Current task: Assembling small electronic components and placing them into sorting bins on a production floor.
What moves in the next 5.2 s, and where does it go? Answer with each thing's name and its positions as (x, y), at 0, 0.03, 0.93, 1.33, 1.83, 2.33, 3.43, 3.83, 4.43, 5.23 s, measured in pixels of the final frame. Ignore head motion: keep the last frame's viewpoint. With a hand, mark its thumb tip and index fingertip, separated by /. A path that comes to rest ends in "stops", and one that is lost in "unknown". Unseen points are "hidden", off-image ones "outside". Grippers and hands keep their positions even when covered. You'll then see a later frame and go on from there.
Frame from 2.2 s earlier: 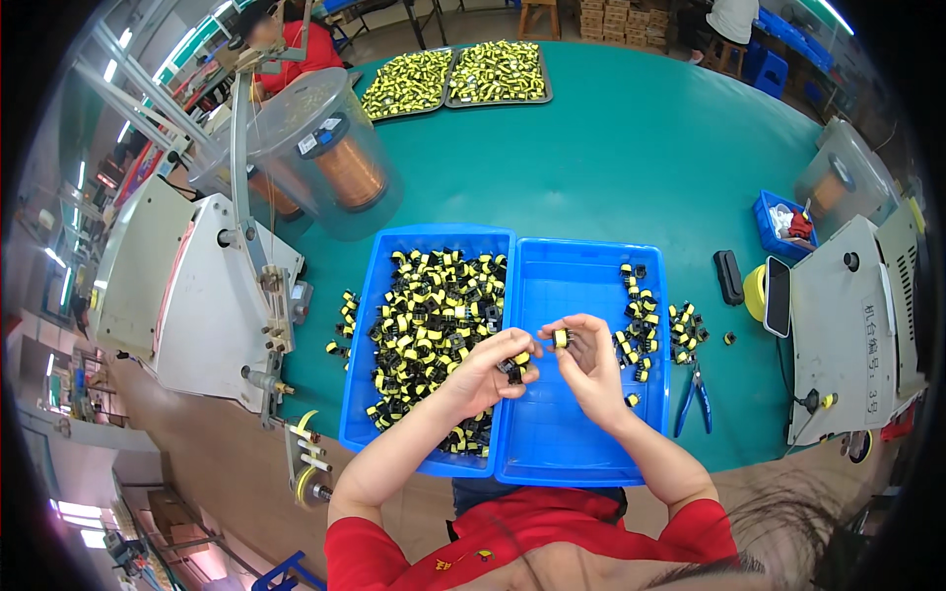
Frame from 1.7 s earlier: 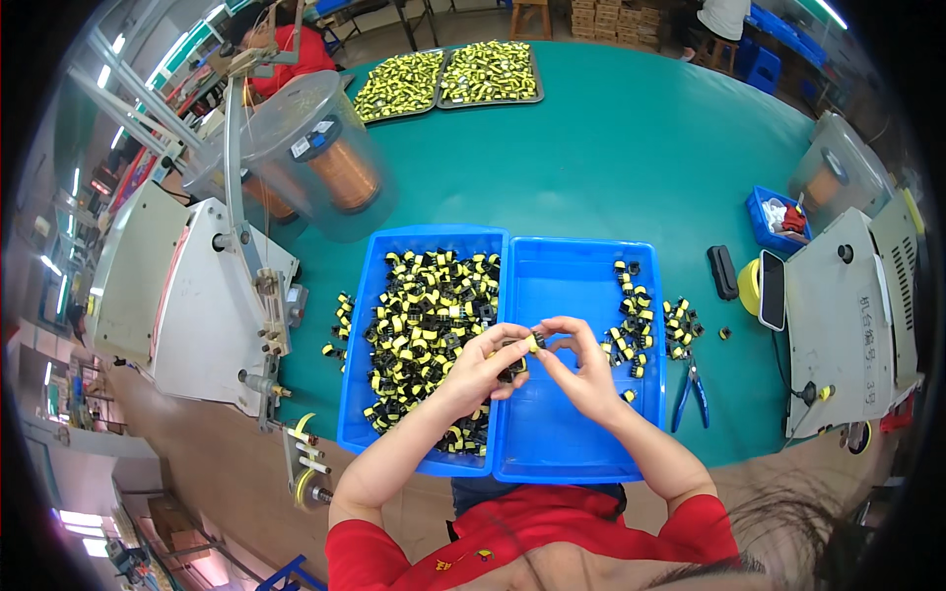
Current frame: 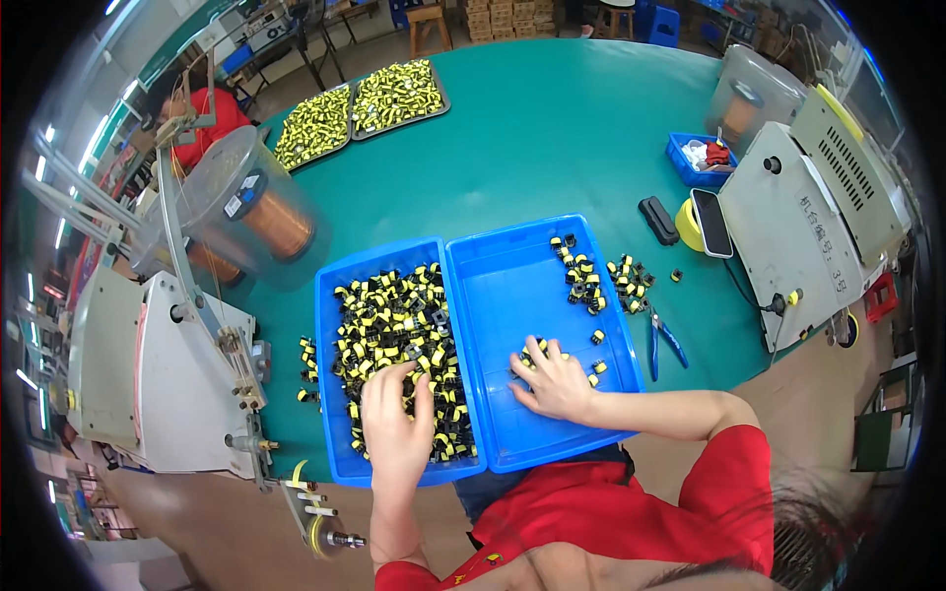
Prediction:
handful of yellow and black components: (532, 356) (534, 349) (528, 352) (528, 329) (525, 328) (520, 320) (518, 338) (522, 337) (519, 368) (517, 340)
yellow and black component: hidden hidden (507, 340) (515, 337) (452, 311) (457, 308) (452, 343) (463, 328) hidden hidden
left hand: (416, 381)/(403, 368) (427, 376)/(419, 364) (512, 365)/(512, 355) (512, 346)/(508, 321) (446, 319)/(446, 295) (442, 313)/(450, 291) (471, 338)/(474, 332) (462, 335)/(459, 320) (493, 362)/(494, 337) (432, 314)/(452, 339)
right hand: (513, 383)/(517, 348) (512, 382)/(516, 347) (526, 365)/(526, 329) (508, 353)/(510, 327) (501, 357)/(503, 332) (504, 337)/(508, 311) (513, 298)/(474, 314) (521, 298)/(487, 322) (499, 334)/(477, 364) (516, 299)/(493, 312)

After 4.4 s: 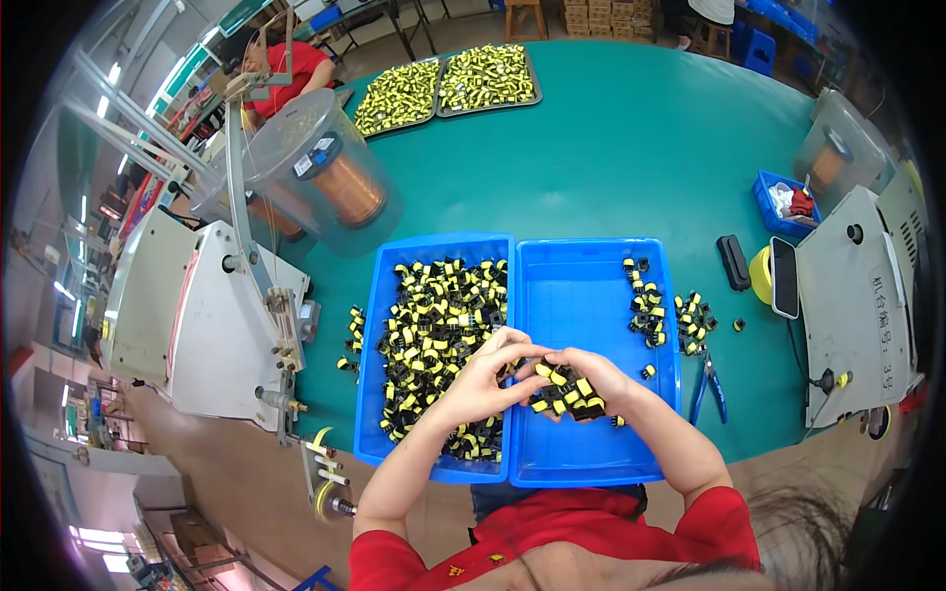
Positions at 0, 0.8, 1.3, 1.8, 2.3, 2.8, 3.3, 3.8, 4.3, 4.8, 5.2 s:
handful of yellow and black components: (563, 390) (568, 362) (578, 357) (561, 378) (574, 368) (571, 381) (576, 365) (565, 365) (570, 349) (562, 386) (563, 378)
small bunch of yellow and black components: hidden (494, 365) (507, 361) (511, 365) (498, 369) (512, 366) (494, 363) (510, 376) (445, 359) hidden hidden
left hand: (539, 378)/(546, 353) (488, 318)/(503, 347) (512, 335)/(525, 336) (544, 367)/(542, 349) (517, 343)/(515, 339) (515, 337)/(531, 346) (485, 328)/(507, 346) (527, 352)/(540, 346) (465, 362)/(457, 345) (533, 373)/(521, 339) (497, 355)/(514, 337)
right hand: (551, 351)/(523, 376) (576, 320)/(550, 328) (590, 314)/(567, 317) (560, 342)/(539, 336) (566, 327)/(529, 322) (561, 326)/(522, 337) (563, 338)/(543, 320) (538, 370)/(540, 318) (575, 325)/(557, 324) (542, 349)/(530, 354) (556, 333)/(536, 333)

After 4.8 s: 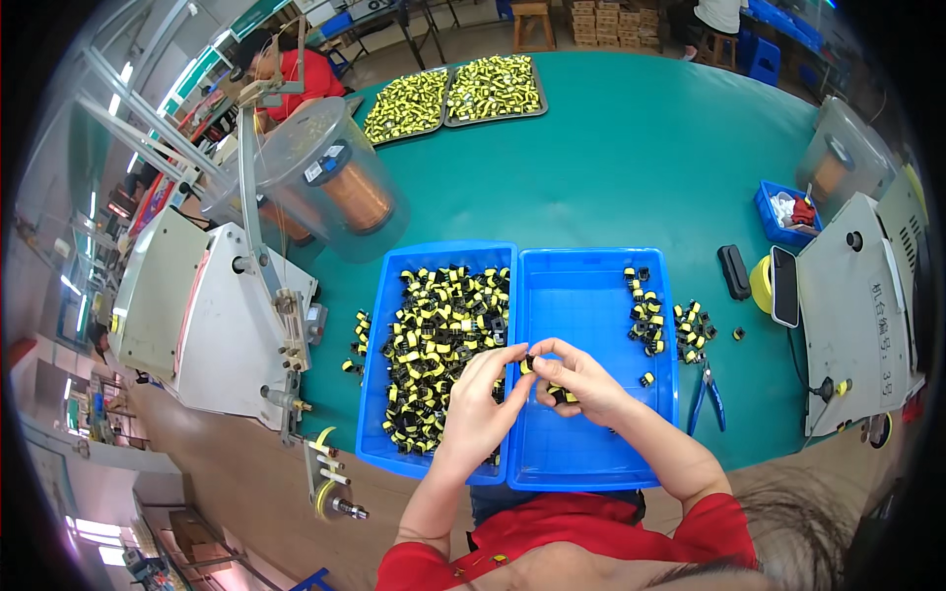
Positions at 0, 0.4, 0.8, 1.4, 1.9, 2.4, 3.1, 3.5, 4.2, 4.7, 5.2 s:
handful of yellow and black components: (560, 392) (562, 384) (565, 389) (554, 379) (555, 352) hidden hidden hidden hidden hidden hidden
handful of yellow and black components: (647, 324) (647, 324) (647, 324) (647, 324) (647, 324) (647, 324) (647, 324) (647, 324) (631, 363) (605, 363) (564, 399)
small bunch of yellow and black components: hidden (508, 366) (512, 375) (510, 384) (505, 376) (509, 387) (497, 407) (398, 409) hidden hidden hidden
left hand: (532, 378)/(521, 345) (497, 359)/(515, 343) (535, 382)/(529, 353) (540, 388)/(535, 354) (483, 350)/(515, 353) (515, 370)/(531, 362) (493, 392)/(519, 380) (406, 402)/(400, 388) (408, 403)/(397, 393) (478, 398)/(479, 388) (555, 388)/(542, 362)
right hand: (541, 355)/(529, 360) (555, 340)/(536, 339) (551, 347)/(532, 344) (550, 347)/(522, 341) (552, 362)/(543, 335) (539, 376)/(523, 349) (610, 431)/(628, 404) (622, 388)/(626, 369) (591, 379)/(618, 348) (586, 374)/(594, 354) (550, 352)/(531, 369)

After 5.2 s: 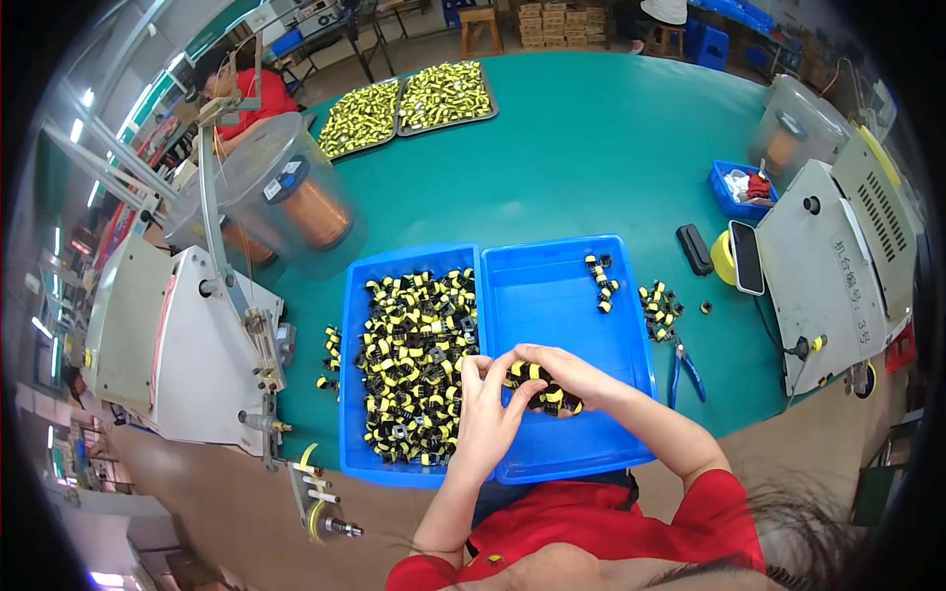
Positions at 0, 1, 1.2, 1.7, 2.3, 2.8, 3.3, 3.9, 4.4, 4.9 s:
left hand: (531, 379)/(516, 355) (494, 382)/(496, 357) (516, 385)/(503, 367) (507, 383)/(495, 363) (460, 379)/(451, 359) (533, 395)/(518, 371) (467, 388)/(457, 366) (483, 378)/(496, 366) (474, 393)/(493, 383) (511, 391)/(495, 376)
right hand: (522, 345)/(505, 364) (551, 330)/(516, 351) (541, 341)/(507, 364) (545, 339)/(504, 352) (550, 332)/(510, 348) (544, 342)/(511, 353) (544, 334)/(513, 363) (541, 336)/(518, 367) (538, 348)/(523, 373) (529, 359)/(502, 365)

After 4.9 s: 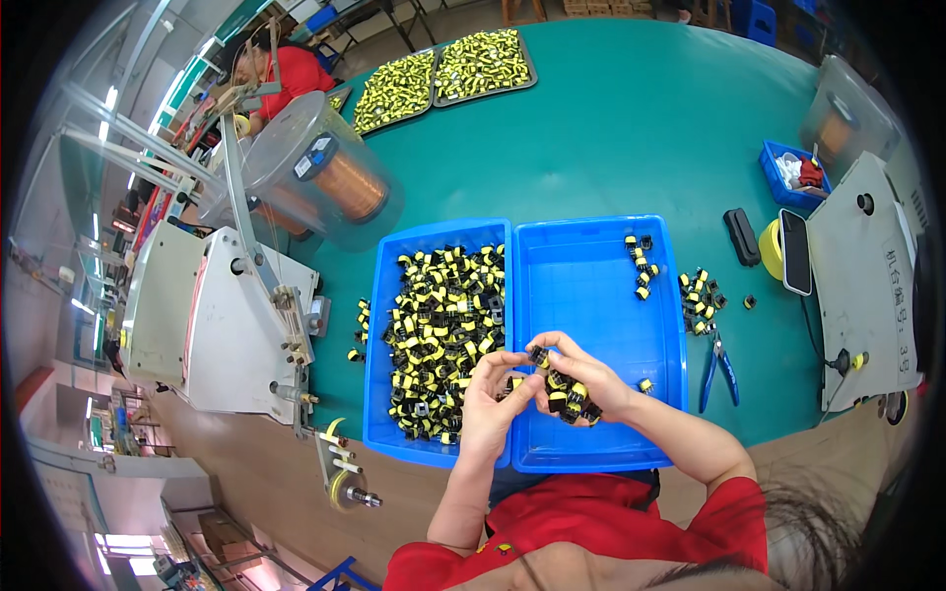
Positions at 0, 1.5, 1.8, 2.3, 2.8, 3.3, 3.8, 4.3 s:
left hand: (535, 377)/(520, 359) (490, 383)/(500, 363) (466, 378)/(451, 364) (534, 391)/(514, 356) (524, 400)/(504, 374) (507, 385)/(487, 372) (492, 369)/(508, 352) (488, 376)/(469, 360)
right hand: (555, 346)/(528, 348) (561, 338)/(538, 351) (550, 344)/(536, 376) (546, 355)/(533, 384) (551, 349)/(531, 360) (537, 386)/(521, 361) (540, 368)/(530, 359) (546, 351)/(530, 350)

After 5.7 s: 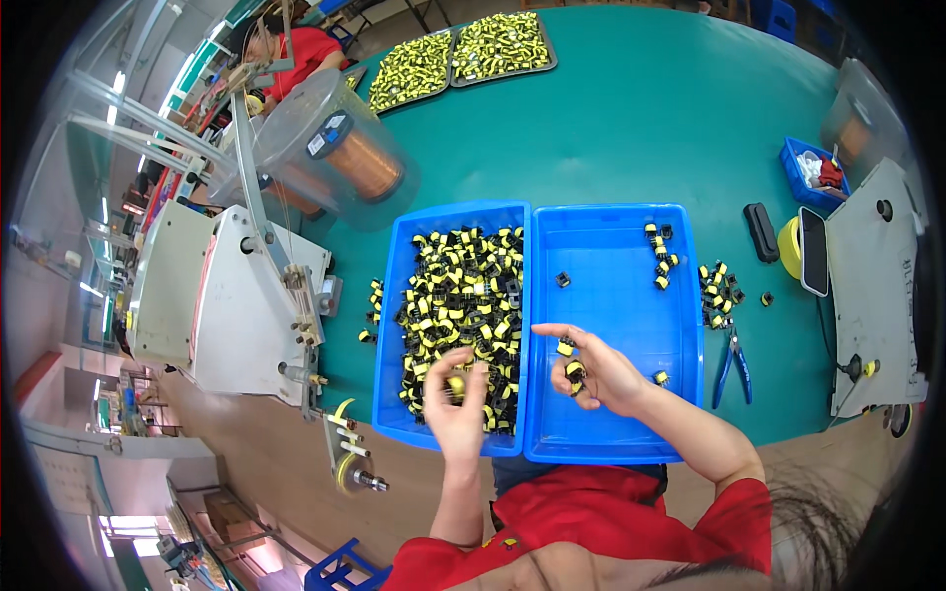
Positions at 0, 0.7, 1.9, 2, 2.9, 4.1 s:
handful of yellow and black components: (572, 368) (565, 387) (574, 352) (573, 349) (558, 355) hidden
left hand: (481, 366)/(468, 355) (452, 362)/(436, 353) (537, 374)/(523, 349) (534, 374)/(518, 349) (537, 373)/(503, 342) (413, 370)/(406, 354)
right hand: (573, 326)/(537, 331) (553, 357)/(531, 347) (558, 368)/(554, 329) (561, 357)/(563, 315) (573, 330)/(544, 315) (704, 374)/(717, 369)

